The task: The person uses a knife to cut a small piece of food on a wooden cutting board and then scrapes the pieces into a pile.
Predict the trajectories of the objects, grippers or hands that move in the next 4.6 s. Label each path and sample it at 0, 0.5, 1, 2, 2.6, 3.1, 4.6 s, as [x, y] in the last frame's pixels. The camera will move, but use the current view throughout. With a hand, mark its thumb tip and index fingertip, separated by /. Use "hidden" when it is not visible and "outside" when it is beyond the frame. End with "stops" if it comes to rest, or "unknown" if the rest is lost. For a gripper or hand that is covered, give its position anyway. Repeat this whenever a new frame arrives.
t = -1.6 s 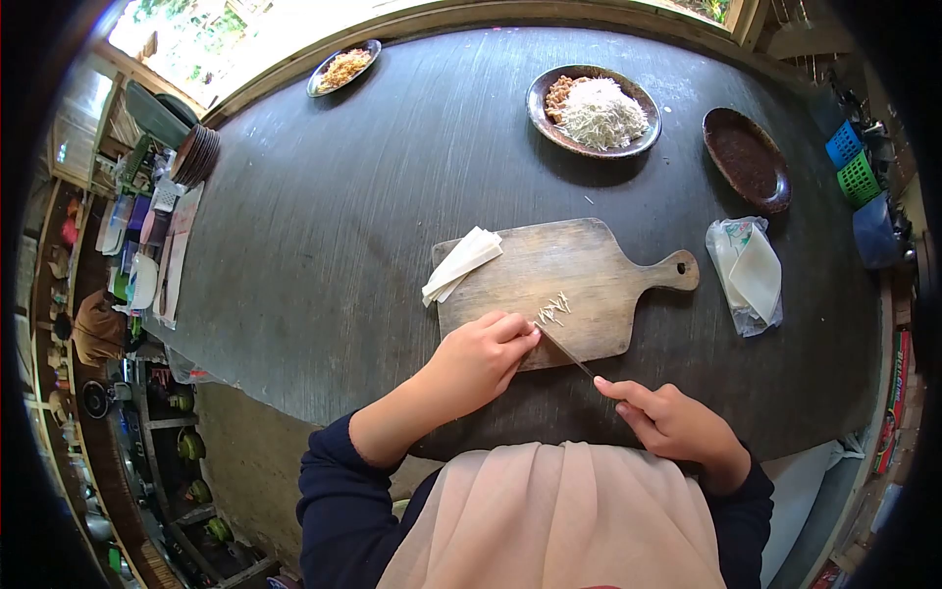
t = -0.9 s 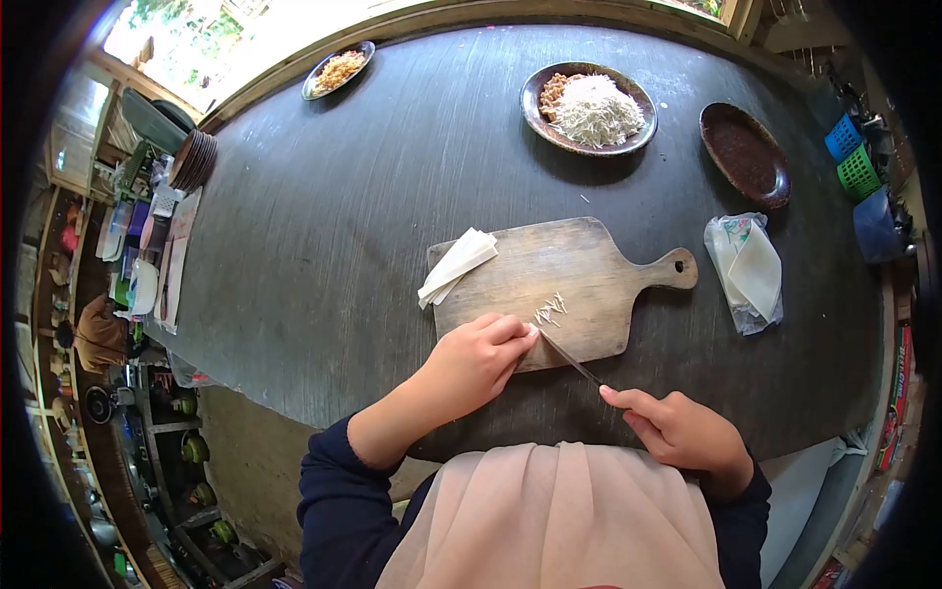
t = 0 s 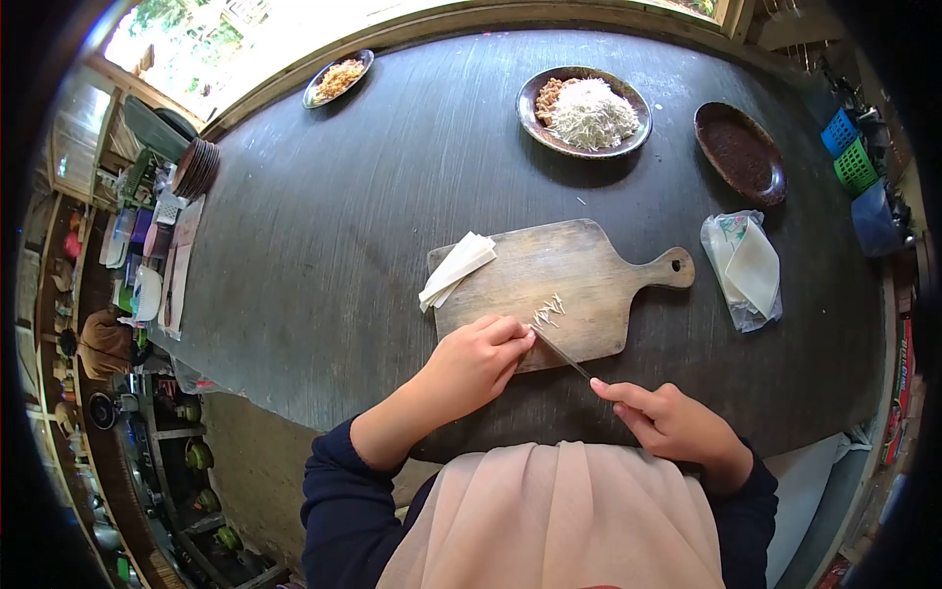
kitchen knife: [565, 356] [564, 355] [569, 354] [563, 355] [567, 356] [560, 353] [577, 341]
right hand: [619, 415]/[593, 383] [617, 412]/[590, 380] [624, 409]/[599, 379] [617, 408]/[591, 378] [623, 410]/[597, 381] [614, 407]/[588, 378] [617, 383]/[593, 349]

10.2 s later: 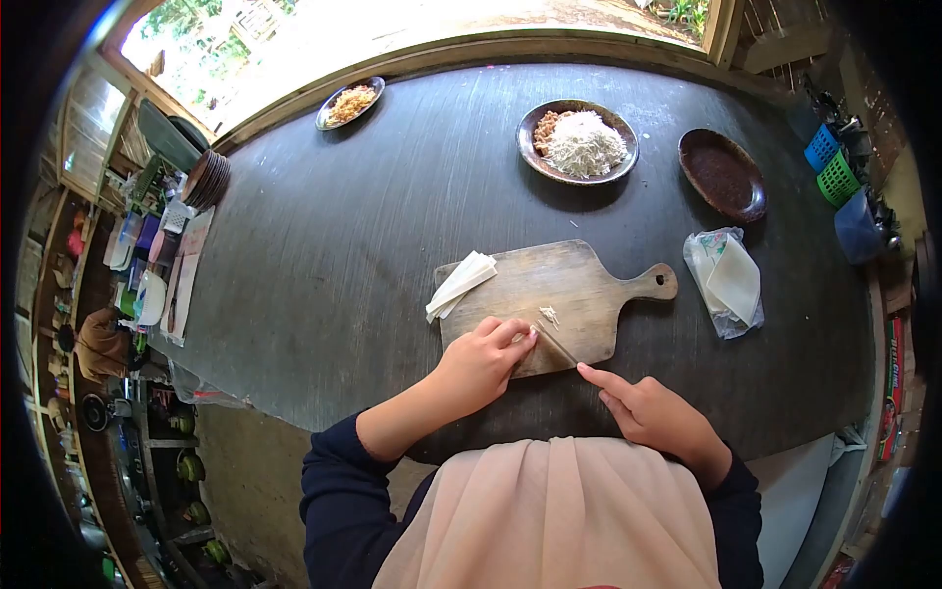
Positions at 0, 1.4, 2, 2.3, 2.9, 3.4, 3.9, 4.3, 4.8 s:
kitchen knife: [561, 348] [555, 348] [561, 350] [559, 352] [553, 350] [564, 350] [566, 338] [561, 346] [579, 322]
right hand: [604, 402]/[583, 366] [598, 401]/[575, 369] [605, 401]/[582, 370] [605, 400]/[581, 369] [597, 398]/[575, 368] [609, 405]/[586, 374] [608, 393]/[588, 360] [610, 396]/[589, 362] [618, 375]/[595, 342]

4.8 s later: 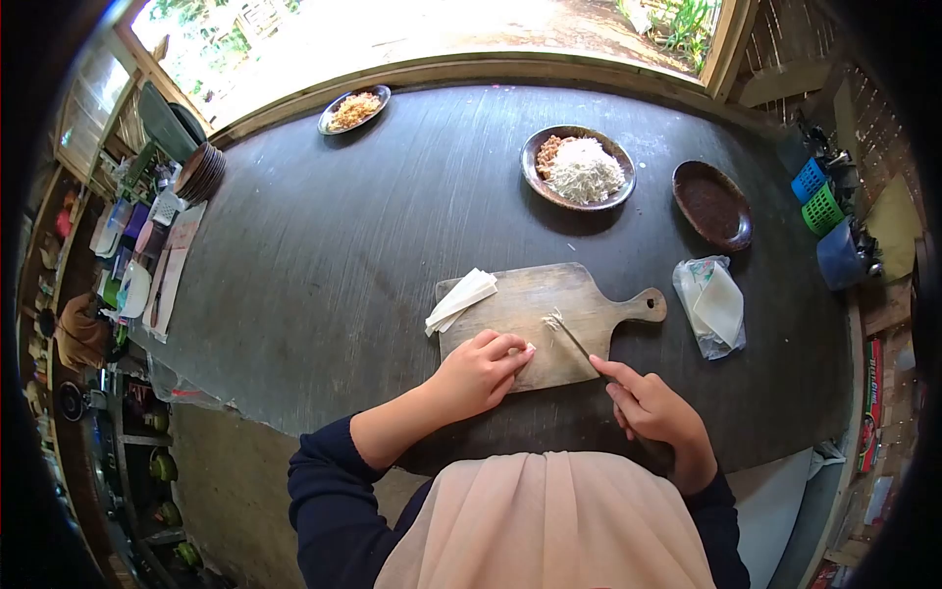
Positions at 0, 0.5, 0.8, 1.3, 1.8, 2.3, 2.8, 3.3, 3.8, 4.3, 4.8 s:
kitchen knife: [575, 340] [575, 342] [556, 361] stops
right hand: [611, 391]/[590, 360] [612, 386]/[589, 358] [601, 409]/[574, 380] [598, 414]/[577, 384] [598, 423]/[575, 389] [599, 426]/[575, 391] [599, 423]/[574, 391] [594, 413]/[570, 384] [601, 419]/[578, 386] [600, 423]/[576, 389] [593, 414]/[571, 385]

